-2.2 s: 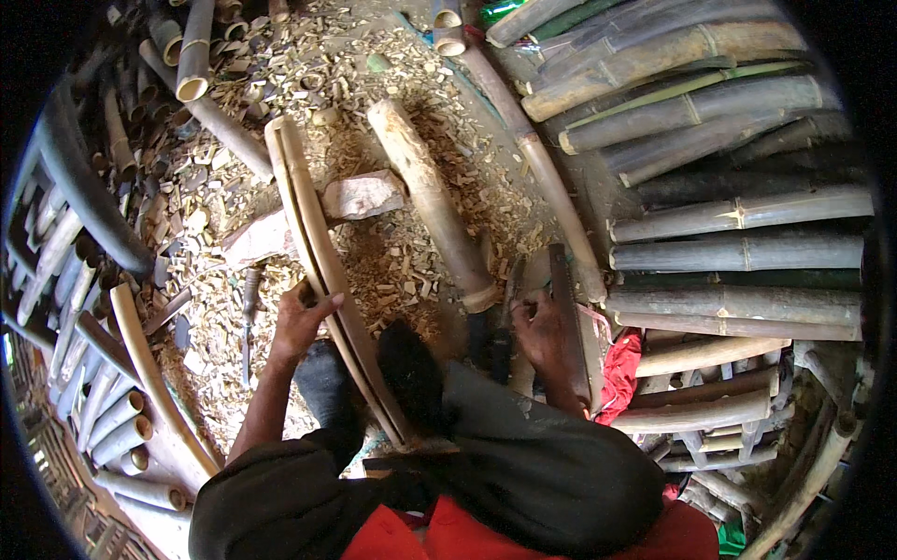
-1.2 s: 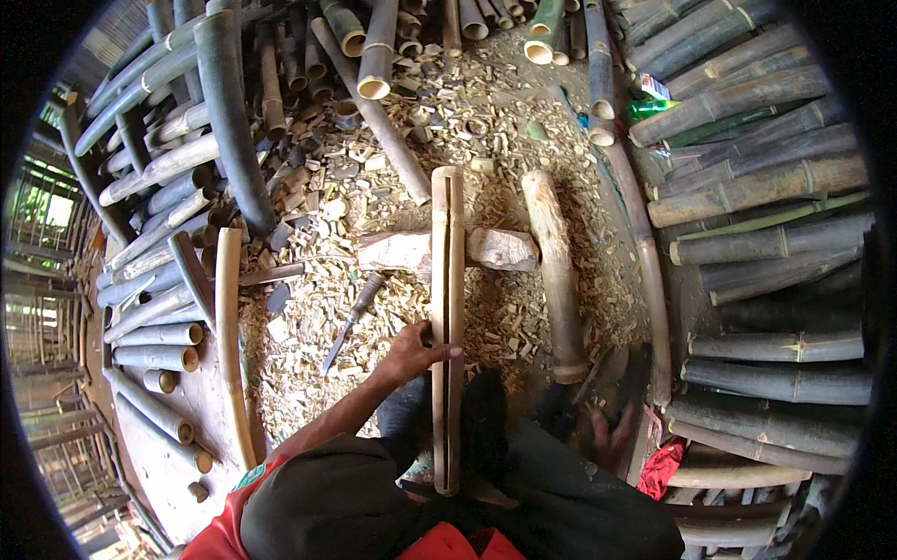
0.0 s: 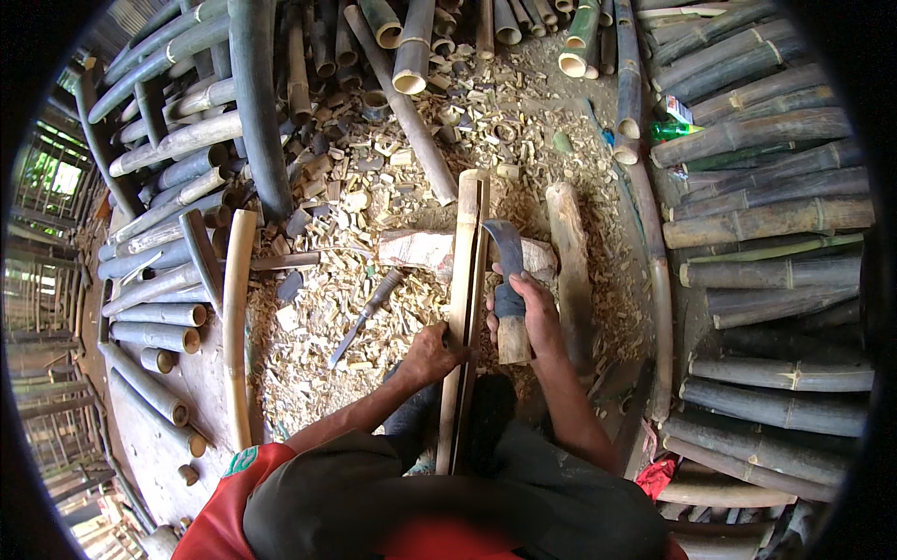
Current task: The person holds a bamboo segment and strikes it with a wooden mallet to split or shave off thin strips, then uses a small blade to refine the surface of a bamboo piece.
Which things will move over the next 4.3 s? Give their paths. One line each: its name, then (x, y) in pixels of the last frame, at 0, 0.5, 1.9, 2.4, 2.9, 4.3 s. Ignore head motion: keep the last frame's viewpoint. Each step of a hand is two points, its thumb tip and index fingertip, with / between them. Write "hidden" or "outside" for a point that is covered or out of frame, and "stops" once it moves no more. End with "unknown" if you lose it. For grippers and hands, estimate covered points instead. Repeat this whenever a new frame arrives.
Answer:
slotted pale bamboo segment: (462, 330) (464, 327) (466, 327) (469, 328) (467, 328) (473, 272)
curved knife with wrapped wooden handle: (510, 290) (514, 282) (508, 295) (509, 286) (509, 257) (508, 380)
right hand: (517, 276)/(498, 266) (504, 280)/(509, 262) (491, 294)/(496, 278) (495, 284)/(496, 276) (488, 240)/(494, 246) (510, 356)/(493, 355)

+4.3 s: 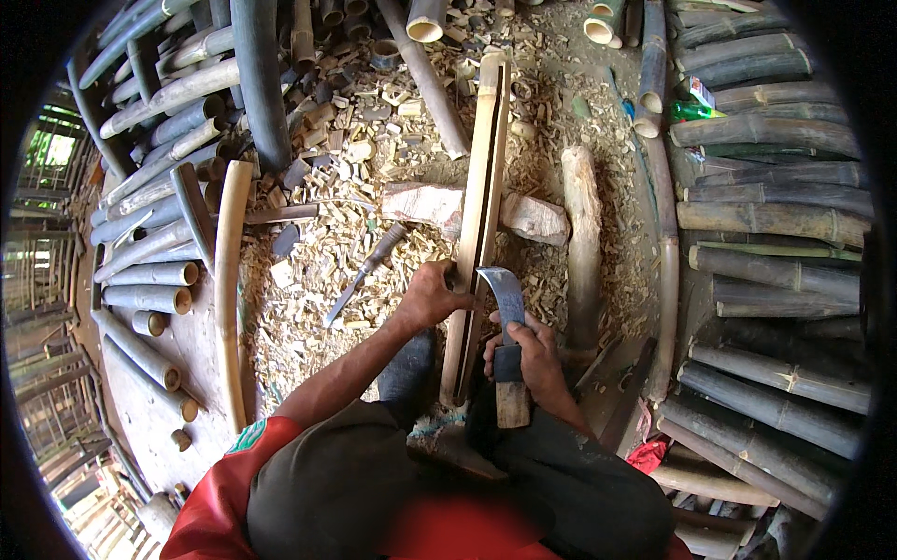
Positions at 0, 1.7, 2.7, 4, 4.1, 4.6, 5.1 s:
slotted pale bamboo segment: (478, 231) (475, 251) (472, 235) (478, 223) (478, 221) (474, 239) (471, 238)
curved knife with wrapped wooden handle: (510, 347) (525, 207) (530, 265) (502, 264) (504, 229) (502, 203) (498, 175)
left hand: (476, 304)/(459, 287) (470, 335)/(452, 316) (471, 317)/(454, 303) (480, 289)/(461, 285) (482, 294)/(461, 287) (477, 315)/(453, 304) (483, 320)/(454, 302)
right hand: (514, 322)/(496, 319) (528, 178)/(511, 179) (534, 240)/(518, 236) (494, 248)/(505, 223) (498, 217)/(507, 197) (498, 186)/(504, 185) (501, 159)/(503, 164)

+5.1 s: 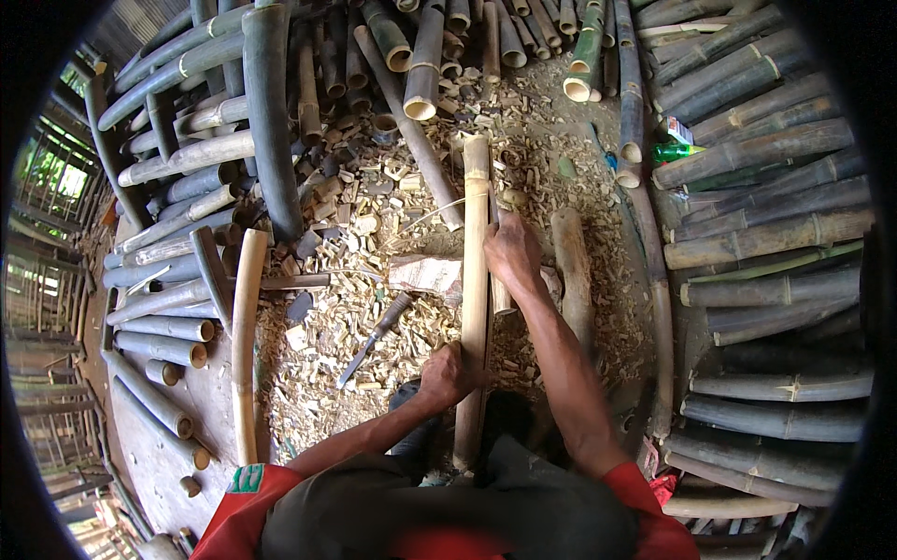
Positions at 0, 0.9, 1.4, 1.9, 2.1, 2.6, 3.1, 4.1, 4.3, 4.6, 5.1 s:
slotted pale bamboo segment: (475, 302) (479, 308) (478, 307) (477, 305) (475, 306) (475, 306) (476, 308) (469, 340) (473, 347) stops
curved knife with wrapped wooden handle: (498, 244) (518, 352) (514, 406) (514, 381) (513, 354) (517, 303) (570, 192) (504, 362) (504, 382) (505, 337) (511, 293)
right hand: (499, 229)/(501, 233) (524, 330)/(509, 328) (517, 390)/(503, 385) (516, 360)/(507, 362) (515, 333)/(506, 335) (518, 279)/(508, 277) (568, 178)/(562, 179) (508, 341)/(500, 338) (508, 360)/(498, 360) (508, 317)/(498, 319) (508, 272)/(504, 271)

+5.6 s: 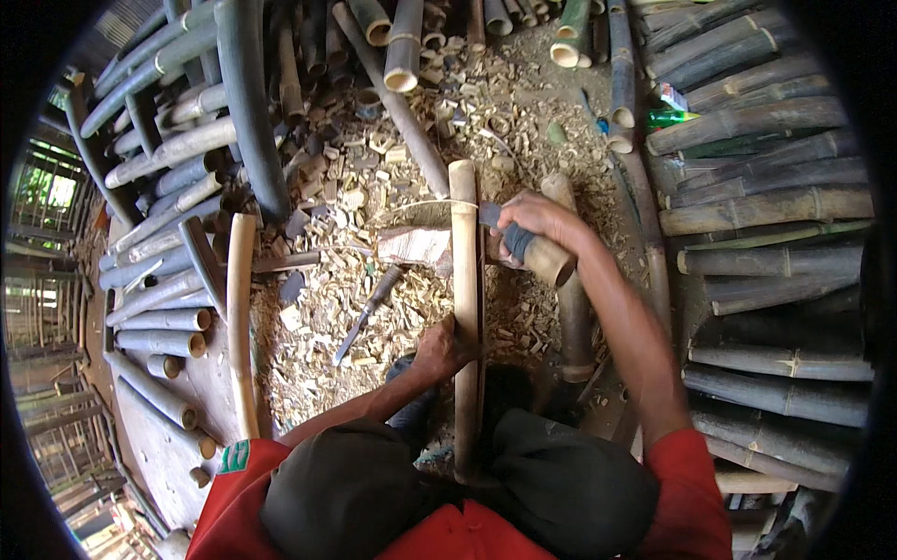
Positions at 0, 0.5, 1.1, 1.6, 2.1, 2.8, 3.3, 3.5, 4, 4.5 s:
slotted pale bamboo segment: (467, 319) (471, 322) (473, 322) (467, 325) (467, 325) (497, 229) (470, 297) stops
curved knife with wrapped wooden handle: (516, 238) (494, 273) (502, 277) (504, 264) (540, 313) (658, 368) (566, 364) (526, 363) (508, 359) (504, 299)
left hand: (481, 350)/(461, 338) (476, 356)/(472, 339) (474, 357)/(467, 341) (482, 363)/(459, 343) (481, 357)/(465, 331) (494, 246)/(521, 229) (453, 320)/(465, 286) (469, 353)/(456, 332) (476, 358)/(460, 346) (475, 360)/(461, 346)
right hand: (504, 219)/(499, 231) (488, 247)/(487, 248) (487, 260)/(488, 259) (497, 239)/(497, 243) (538, 280)/(522, 277) (669, 350)/(660, 340) (571, 342)/(555, 329) (527, 340)/(512, 331) (510, 340)/(494, 334) (504, 278)/(489, 272)

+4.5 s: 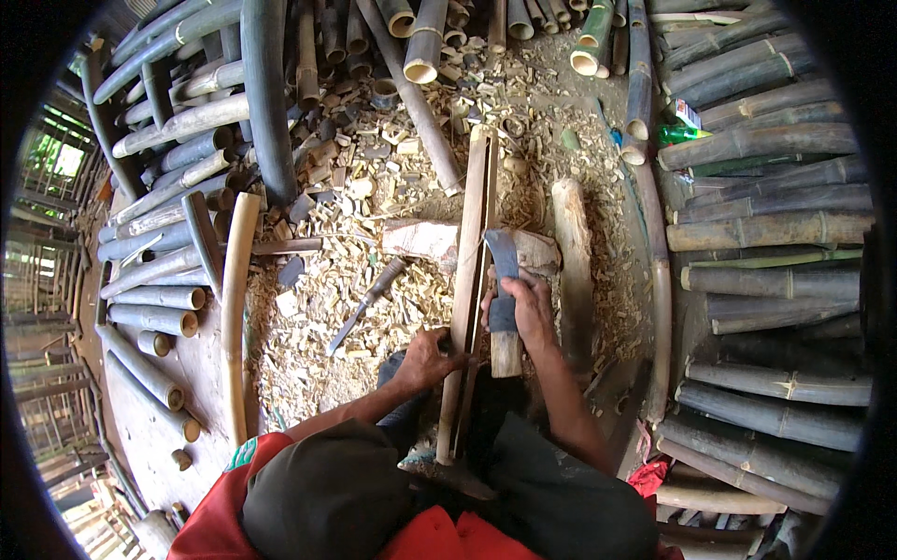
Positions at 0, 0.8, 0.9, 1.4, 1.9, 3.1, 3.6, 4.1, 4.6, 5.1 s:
curved knife with wrapped wooden handle: (503, 301) (511, 329) (506, 343) (496, 348) (496, 277) (497, 364) (485, 333) (493, 327) (498, 230) (497, 193)
right hand: (505, 279)/(489, 273) (513, 304)/(501, 307) (505, 329)/(501, 327) (491, 353)/(498, 323) (482, 263)/(494, 256) (495, 354)/(496, 353) (482, 316)/(486, 309) (491, 312)/(494, 314) (493, 209)/(498, 210) (493, 172)/(491, 175)

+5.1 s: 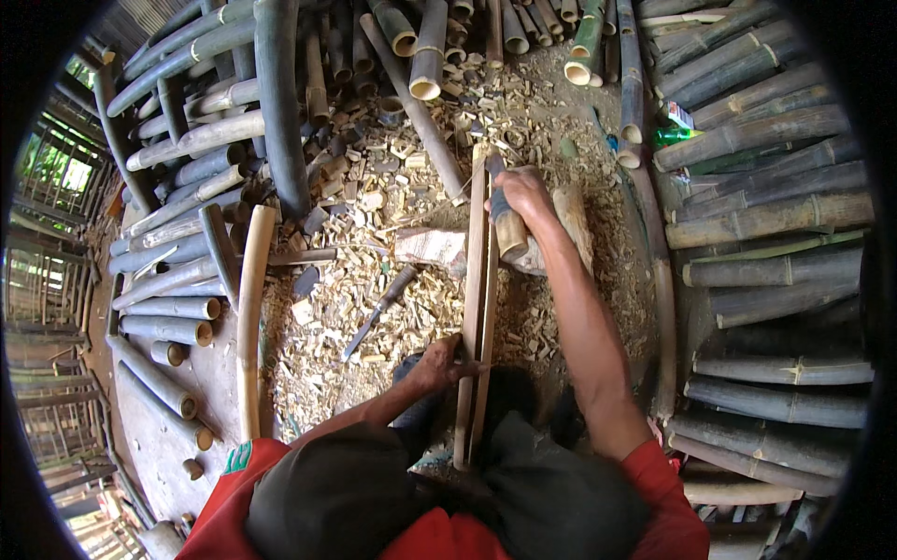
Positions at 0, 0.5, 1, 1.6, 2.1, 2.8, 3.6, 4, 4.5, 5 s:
slotted pale bamboo segment: (479, 305) (475, 304) (482, 299) (471, 289) (483, 290) (487, 273) (616, 210) (627, 257) stops
curved knife with wrapped wooden handle: (502, 202) (508, 397) (518, 285) (514, 199) (512, 219) (607, 239) (608, 261) (609, 272) stops
smooth pale bamboo tube: (249, 328) (249, 328) (249, 328) (249, 328) (249, 328) (249, 328) (249, 328) (249, 328) (249, 328) (262, 277)
left hand: (481, 369)/(466, 352) (486, 363)/(457, 344) (490, 365)/(456, 342) (487, 367)/(461, 345) (480, 371)/(470, 341) (496, 312)/(493, 291) (447, 393)/(559, 326) outside (333, 278)/(310, 250) (257, 374)/(236, 361)
right hand: (497, 182)/(496, 186) (509, 372)/(499, 371) (518, 262)/(508, 262) (516, 179)/(512, 178) (503, 199)/(503, 191) (609, 248)/(620, 242) (598, 352)/(618, 334) (638, 378)/(662, 355) (613, 356)/(627, 341) (581, 371)/(600, 356)

